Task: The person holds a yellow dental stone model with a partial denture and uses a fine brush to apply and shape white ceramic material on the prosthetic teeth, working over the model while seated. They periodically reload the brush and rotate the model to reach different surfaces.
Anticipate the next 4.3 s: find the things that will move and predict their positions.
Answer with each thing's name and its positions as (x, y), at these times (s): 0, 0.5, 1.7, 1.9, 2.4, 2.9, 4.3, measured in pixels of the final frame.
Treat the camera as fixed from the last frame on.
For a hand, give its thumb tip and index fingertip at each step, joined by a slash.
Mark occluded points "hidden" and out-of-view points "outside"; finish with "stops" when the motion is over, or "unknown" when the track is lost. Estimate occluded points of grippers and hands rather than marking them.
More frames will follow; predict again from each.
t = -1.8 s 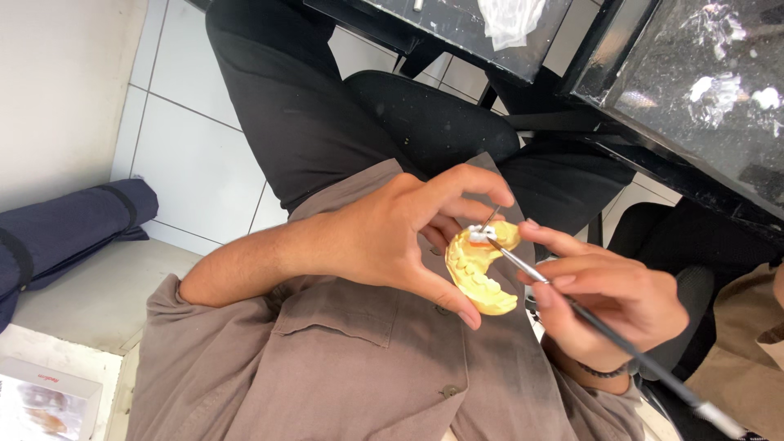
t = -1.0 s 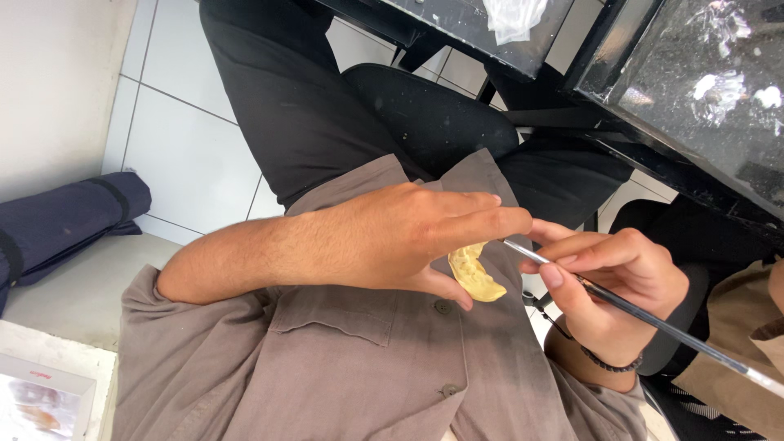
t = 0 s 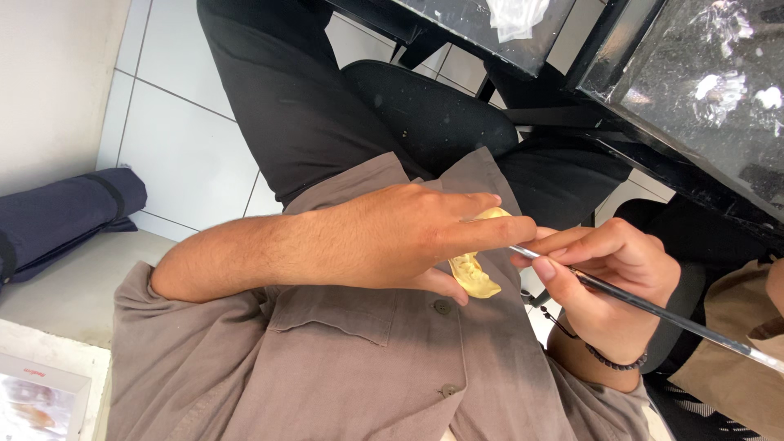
yellow dental model with white teeth: (470, 263) (470, 263) (477, 254) (478, 250) (484, 270) (484, 268) (479, 291)
fine brush with black handle: (649, 307) (648, 307) (708, 300) (698, 300) (623, 329) (600, 328) (680, 315)
thin metal pin: hidden hidden (495, 201) (492, 195) (493, 218) (493, 215) (491, 234)
left hand: (461, 317)/(536, 233) (461, 315)/(540, 231) (450, 310)/(508, 182) (449, 302)/(501, 173) (462, 330)/(498, 196) (474, 332)/(503, 195) (434, 348)/(488, 216)
right hand: (538, 253)/(560, 256) (538, 253)/(561, 259) (679, 267)/(680, 271) (667, 271)/(670, 267) (549, 272)/(572, 273) (521, 275)/(544, 269) (650, 271)/(660, 269)

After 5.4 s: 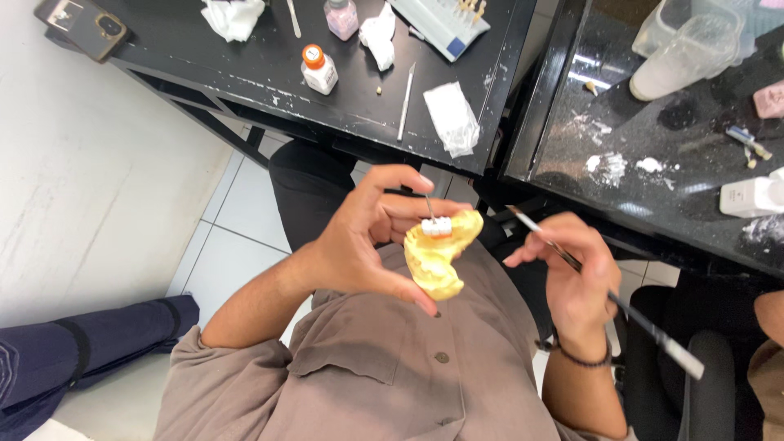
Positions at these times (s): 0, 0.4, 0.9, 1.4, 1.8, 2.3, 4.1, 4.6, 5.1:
yellow dental model with white teeth: (437, 250) (400, 193) (386, 170) (400, 149) (383, 109) (375, 111) (369, 145) (414, 200) (467, 251)
fine brush with black handle: (603, 290) (510, 163) (495, 82) (479, 82) stops
thin metal pin: (429, 207) (384, 160) (375, 142) (374, 128) (374, 118) (374, 106) (410, 51) stops
left hand: (422, 309)/(423, 191) (406, 244)/(377, 136) (382, 212)/(367, 117) (418, 179)/(370, 100) (407, 126)/(364, 64) (392, 124)/(360, 75) (403, 161)/(355, 103) (443, 219)/(419, 155) (479, 291)/(462, 200)
right hand: (601, 255)/(540, 240) (499, 135)/(503, 127) (473, 73)/(505, 47) (426, 174)/(435, 130) (434, 146)/(442, 121) (376, 110)/(381, 94) (455, 4)/(461, 6) (524, 403)/(520, 394) (532, 296)/(546, 267)

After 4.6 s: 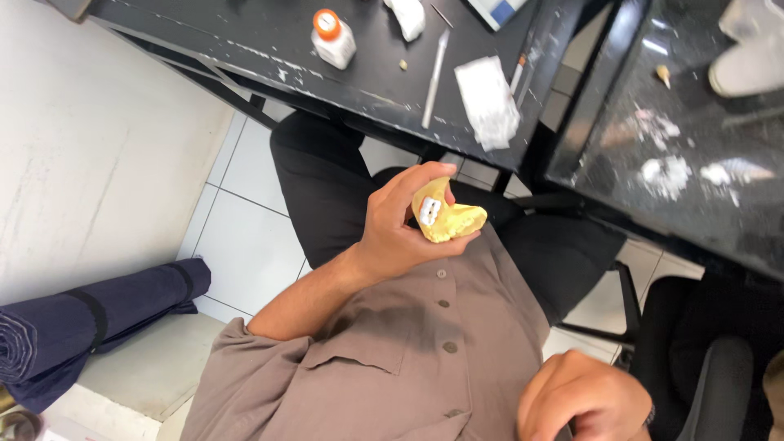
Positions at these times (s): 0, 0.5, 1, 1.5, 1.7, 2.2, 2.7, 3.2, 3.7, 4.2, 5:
yellow dental model with white teeth: (443, 214) (503, 279) (488, 300) (480, 302) (479, 302) (476, 301) (478, 299) (481, 294) stops
small silver dental screwdriver: hidden (556, 321) (554, 346) (530, 358) (524, 361) (517, 360) (509, 356) (507, 348) (504, 344) (502, 340) (497, 336)
left hand: (474, 234)/(454, 165) (512, 322)/(501, 223) (503, 307)/(470, 289) (493, 317)/(456, 298) (493, 317)/(454, 300) (489, 315)/(453, 301) (488, 311)/(455, 296) (494, 310)/(458, 286) (499, 314)/(465, 276) stops
right hand: outside/(548, 434) (569, 330)/(590, 300) (549, 342)/(611, 345) (518, 350)/(581, 359) (509, 350)/(573, 366) (497, 351)/(560, 363) (485, 347)/(546, 360) (494, 342)/(533, 352) (496, 337)/(530, 341) (498, 335)/(521, 334) (492, 335)/(513, 336)

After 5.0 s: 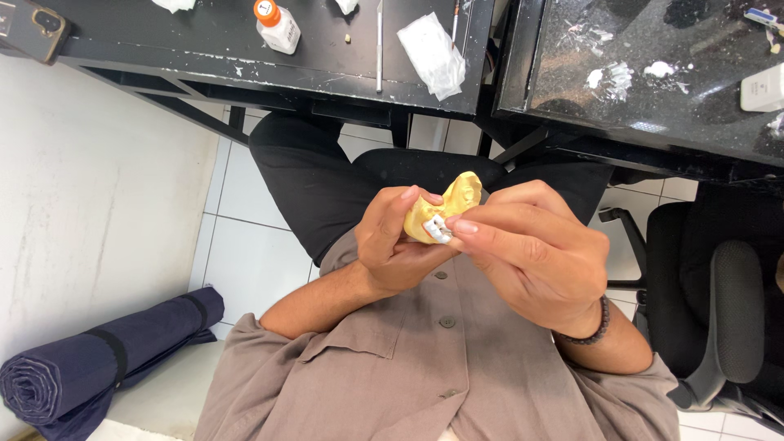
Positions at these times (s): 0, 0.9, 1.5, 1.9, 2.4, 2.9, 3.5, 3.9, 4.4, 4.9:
small silver dental screwdriver: (453, 230) (460, 222) (471, 220) (469, 226) (466, 229) (473, 217) (472, 224) (466, 229) (465, 248) (477, 218)
left hand: (472, 236)/(418, 187) (470, 231)/(415, 179) (472, 232)/(418, 181) (473, 238)/(421, 185) (475, 239)/(424, 182) (477, 223)/(418, 182) (478, 240)/(431, 177) (478, 250)/(445, 178) (476, 264)/(453, 178) (475, 229)/(428, 172)
right hand: (453, 237)/(461, 219) (449, 229)/(477, 205) (447, 222)/(489, 212) (450, 229)/(484, 214) (450, 230)/(485, 216) (452, 214)/(496, 207) (452, 220)/(491, 217) (449, 234)/(483, 226) (441, 257)/(475, 238) (454, 215)/(497, 210)

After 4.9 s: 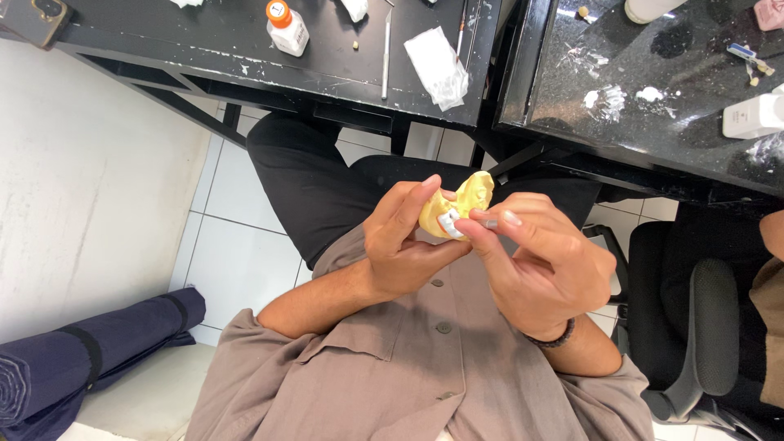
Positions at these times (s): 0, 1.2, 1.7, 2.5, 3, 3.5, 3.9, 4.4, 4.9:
yellow dental model with white teeth: (456, 207) (468, 202) (464, 203) (469, 216) (462, 218) (456, 200) (453, 189) (457, 190) (461, 198)
small silver dental screwdriver: (485, 223) (516, 197) (514, 209) (502, 238) (487, 242) (474, 208) (467, 193) (469, 202) (472, 219)
left hand: (477, 235)/(437, 177) (486, 220)/(454, 158) (481, 224)/(450, 169) (485, 243)/(453, 193) (480, 250)/(444, 191) (471, 230)/(440, 165) (468, 221)/(434, 158) (471, 227)/(436, 161) (471, 234)/(441, 172)
right hand: (461, 220)/(507, 216) (500, 204)/(545, 186) (498, 206)/(536, 194) (478, 240)/(526, 225) (472, 258)/(511, 233) (465, 217)/(487, 193) (450, 206)/(479, 183) (453, 218)/(481, 190) (453, 234)/(480, 209)

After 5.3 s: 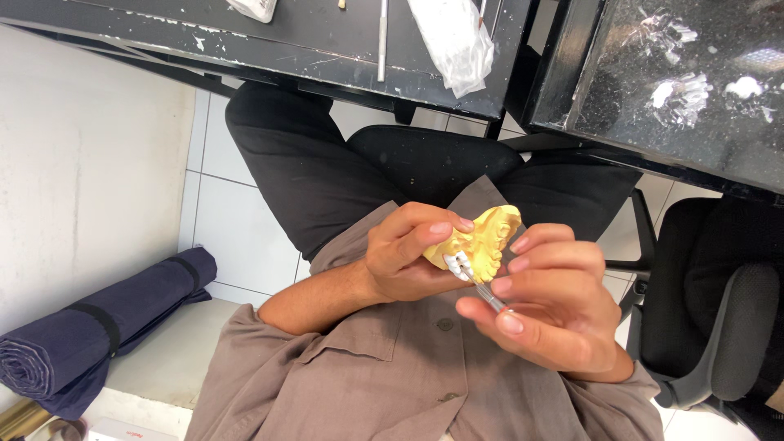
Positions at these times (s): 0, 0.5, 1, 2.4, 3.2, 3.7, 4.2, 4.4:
small silver dental screwdriver: (488, 295) (507, 287) (528, 259) (520, 267) (529, 274) (523, 276) (525, 272) (526, 280)
left hand: (487, 276)/(451, 224) (492, 278)/(466, 220) (501, 265)/(480, 206) (499, 267)/(476, 215) (500, 271)/(477, 218) stops
right hand: (459, 304)/(502, 316) (487, 291)/(536, 295) (520, 266)/(565, 251) (506, 268)/(556, 263) (514, 272)/(575, 272) (503, 283)/(564, 277) (518, 273)/(561, 272) (517, 279)/(564, 276)

